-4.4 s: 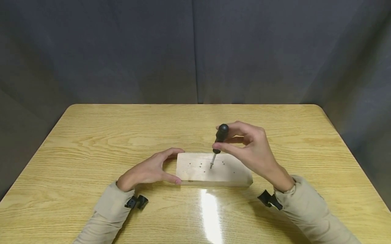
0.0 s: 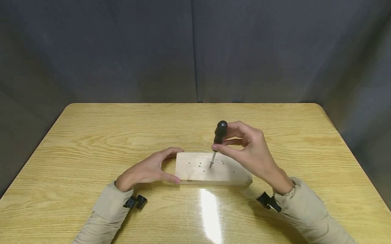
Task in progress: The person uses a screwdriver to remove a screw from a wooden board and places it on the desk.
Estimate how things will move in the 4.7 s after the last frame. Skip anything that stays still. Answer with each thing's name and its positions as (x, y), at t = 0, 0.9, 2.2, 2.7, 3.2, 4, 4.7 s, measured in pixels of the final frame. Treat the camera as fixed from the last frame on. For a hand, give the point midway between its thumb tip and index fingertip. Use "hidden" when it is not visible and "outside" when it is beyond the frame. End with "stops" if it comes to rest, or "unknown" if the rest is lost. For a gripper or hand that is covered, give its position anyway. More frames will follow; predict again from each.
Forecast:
black-handled screwdriver: (218, 142) (219, 142) (237, 136) (241, 133) (243, 133) (243, 135) (247, 130)
small metal screw: (211, 165) (211, 165) (216, 164) (216, 164) (216, 164) (215, 161) (203, 146)
left hand: (184, 163) (184, 163) (199, 154) (211, 155) (218, 160) (217, 159) (206, 145)
right hand: (216, 140) (216, 143) (234, 136) (238, 133) (240, 134) (241, 135) (246, 129)

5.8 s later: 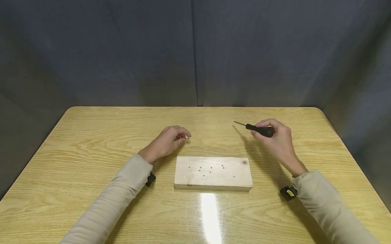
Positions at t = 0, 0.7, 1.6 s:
right hand: (251, 130) (251, 136) (251, 138)

